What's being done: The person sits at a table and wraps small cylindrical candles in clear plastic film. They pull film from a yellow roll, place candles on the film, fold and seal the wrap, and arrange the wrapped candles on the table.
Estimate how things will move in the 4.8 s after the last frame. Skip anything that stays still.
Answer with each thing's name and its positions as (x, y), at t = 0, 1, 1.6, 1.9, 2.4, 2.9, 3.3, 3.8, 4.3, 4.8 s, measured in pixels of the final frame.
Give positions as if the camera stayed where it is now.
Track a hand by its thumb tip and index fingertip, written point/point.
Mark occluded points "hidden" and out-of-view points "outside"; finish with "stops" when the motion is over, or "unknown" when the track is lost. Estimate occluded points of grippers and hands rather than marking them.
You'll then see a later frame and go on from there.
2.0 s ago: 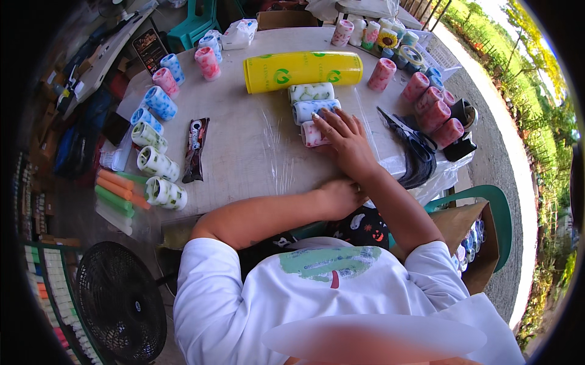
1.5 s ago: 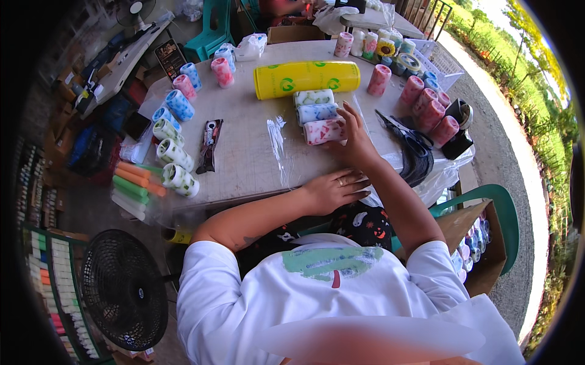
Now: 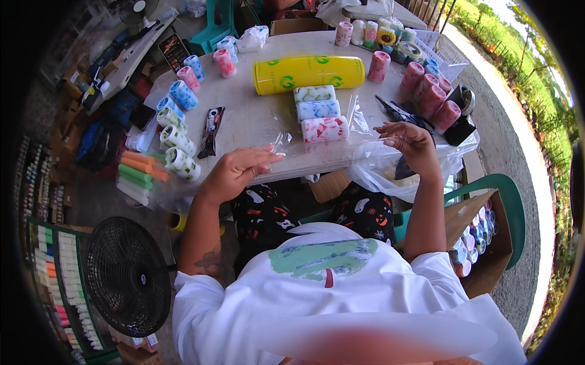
clear plastic film sheet: (324, 146) (333, 94) (328, 92) (339, 95) (331, 98) (328, 101) (331, 96) (330, 91) (325, 78) (315, 83)
left hand: (266, 167)/(276, 156) (323, 89)/(311, 84) (288, 66)/(284, 77) (319, 90)/(313, 87) (299, 91)/(296, 92) (284, 103)/(278, 106) (297, 89)/(292, 92) (303, 83)/(301, 87) (307, 65)/(311, 67) (293, 61)/(304, 64)
right hand: (385, 141)/(385, 139) (345, 77)/(345, 80) (366, 67)/(362, 72) (367, 65)/(361, 69) (370, 69)/(365, 75) (372, 73)/(367, 77) (370, 68)/(364, 71) (367, 70)/(363, 73) (341, 57)/(341, 53) (326, 74)/(331, 72)

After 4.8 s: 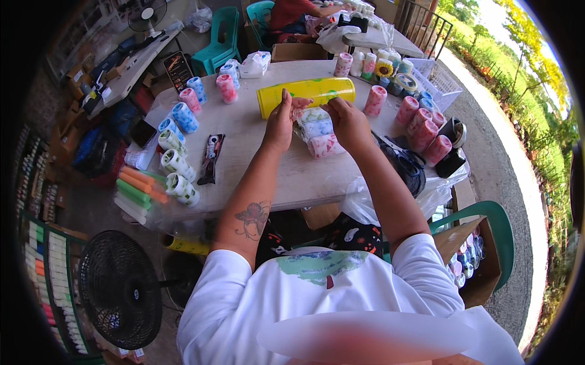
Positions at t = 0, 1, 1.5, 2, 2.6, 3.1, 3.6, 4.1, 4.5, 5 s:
yellow roll of plastic film: (306, 94) (306, 94) (307, 107) (315, 104) (312, 99) (306, 91) stops
clear plastic film sheet: (313, 115) (299, 152) (297, 144) (306, 135) (306, 136) (305, 133) (305, 126) (306, 124) (307, 113) (304, 116)
left hand: (293, 94)/(303, 97) (323, 136)/(322, 130) (304, 103)/(298, 98) (314, 90)/(305, 90) (319, 89)/(305, 83) (310, 71)/(293, 65) (313, 75)/(298, 79) (298, 113)/(288, 112) (281, 98)/(279, 96) (265, 90)/(259, 86)
right hand: (324, 109)/(329, 107) (302, 144)/(293, 136) (296, 129)/(296, 122) (300, 121)/(297, 120) (299, 117)/(300, 114) (293, 120)/(297, 119) (295, 109)/(297, 106) (295, 101)/(293, 93) (292, 81)/(300, 80) (324, 112)/(325, 103)

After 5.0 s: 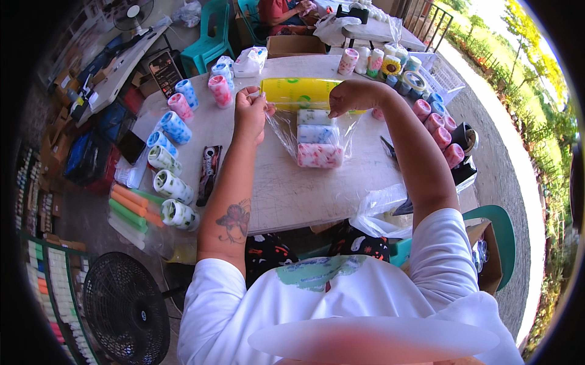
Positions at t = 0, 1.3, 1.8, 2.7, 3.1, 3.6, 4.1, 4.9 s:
yellow roll of plastic film: (315, 94) (315, 94) (315, 94) (315, 94) (315, 94) (315, 94) (316, 107) (302, 107)
bundle of three patterned candles: (318, 135) (318, 135) (310, 132) (328, 171) (330, 172) (333, 167) (324, 162) (317, 171)
clear plastic film sheet: (309, 123) (328, 117) (301, 127) (323, 159) (316, 155) (337, 160) (340, 148) (336, 150)
black scissors: (390, 149) (390, 149) (390, 149) (390, 149) (390, 149) (390, 149) (390, 149) (410, 163)
left hand: (265, 94)/(258, 89) (293, 105)/(286, 109) (276, 95)/(270, 96) (312, 131)/(314, 123) (310, 125)/(304, 119) (342, 119)/(321, 123) (339, 134)/(318, 121) (329, 146)/(314, 127)
right hand: (332, 119)/(332, 107) (356, 96)/(361, 94) (289, 116)/(298, 104) (304, 152)/(305, 129) (316, 147)/(317, 136) (322, 136)/(316, 131) (306, 116)/(305, 92) (423, 180)/(427, 177)

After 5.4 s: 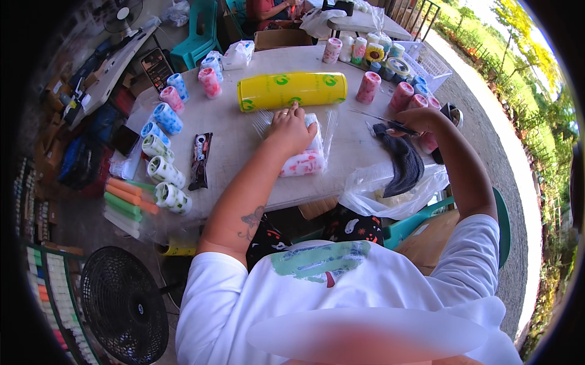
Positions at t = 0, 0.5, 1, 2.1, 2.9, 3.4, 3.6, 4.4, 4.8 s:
bundle of three patterned candles: (301, 146) (299, 148) (299, 153) (286, 157) (284, 155) (290, 155) stops
clear plastic film sheet: (320, 128) (306, 140) (302, 149) hidden hidden hidden hidden hidden hidden
black scissors: (391, 124) (334, 105) (314, 100) hidden (386, 137) stops
dark foil cookie packet: (200, 160) (200, 160) (200, 160) (200, 160) (200, 160) (200, 160) (199, 151) (223, 178) (223, 184)
left hand: (312, 124)/(298, 110) (312, 127)/(297, 111) (310, 134)/(295, 124) (293, 134)/(268, 100) (287, 138)/(275, 122) (269, 149)/(254, 128) (211, 164)/(193, 151) (222, 197)/(222, 194) (200, 186)/(201, 188)
right hand: (390, 135)/(401, 133) (327, 116)/(340, 113) (319, 107)/(322, 106) (324, 106)/(330, 107) (366, 93)/(366, 88) (350, 159)/(352, 148) (335, 163)/(335, 154) (241, 206)/(233, 192) (263, 182)/(254, 173)

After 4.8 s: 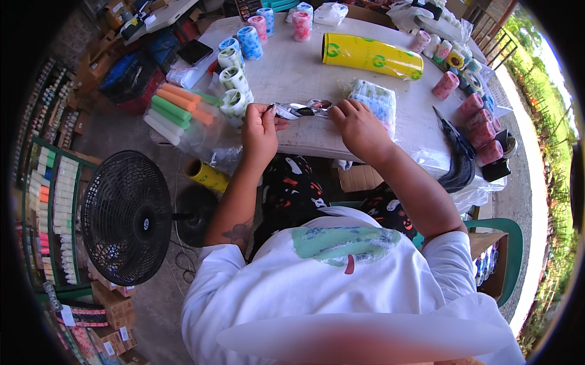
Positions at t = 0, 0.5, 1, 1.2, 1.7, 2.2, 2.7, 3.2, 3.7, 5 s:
bundle of three patterned candles: (373, 108) (373, 108) (373, 108) (373, 108) (373, 108) (370, 109) (354, 97) (352, 98) (350, 100) (351, 106)
dark foil cookie packet: (302, 110) (304, 94) (301, 95) (300, 76) (292, 79) (285, 83) stops
chocolate sandwich cookie: hidden (318, 90) (325, 88) (351, 99) hidden hidden hidden hidden hidden hidden
left hand: (272, 107)/(272, 110) (286, 95)/(285, 96) (283, 97)/(282, 98) (278, 92)/(277, 92) (295, 107)/(287, 76) (353, 139)/(367, 117) (323, 126)/(343, 120) (324, 133)/(330, 132) (326, 136)/(335, 133) (321, 137)/(323, 135)
right hand: (339, 125)/(333, 113) (340, 102)/(334, 85) (338, 94)/(339, 84) (364, 111)/(368, 96) (451, 324)/(450, 334) (431, 120)/(433, 110) (381, 120)/(383, 99) (389, 124)/(391, 122) (383, 130)/(380, 124) (381, 142)/(379, 136)

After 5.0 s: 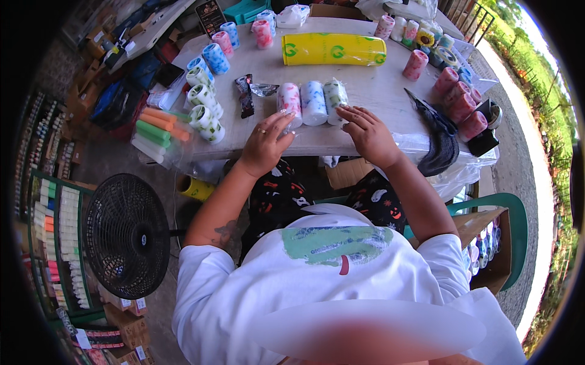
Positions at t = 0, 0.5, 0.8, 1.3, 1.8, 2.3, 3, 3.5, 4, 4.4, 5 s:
bundle of three patterned candles: (313, 102) (311, 103) (311, 102) (313, 97) (317, 95) (327, 97) (325, 96) (330, 94) (328, 93) (326, 93) (335, 94)
left hand: (289, 138)/(290, 135) (280, 120)/(275, 120) (282, 111)/(278, 112) (284, 104)/(272, 79) (287, 99)/(290, 82) (299, 106)/(302, 92) (297, 105)/(301, 93) (308, 102)/(312, 92) (310, 105)/(316, 95) (313, 108)/(314, 98) (330, 113)/(319, 98)
right hand: (350, 133)/(347, 127) (350, 117)/(350, 115) (345, 112)/(348, 110) (350, 99)/(351, 88) (505, 128)/(505, 138) (492, 130)/(488, 129) (485, 148)/(482, 148) (334, 115)/(336, 113) (324, 112)/(327, 114) (323, 109)/(331, 116) (371, 115)/(391, 115)

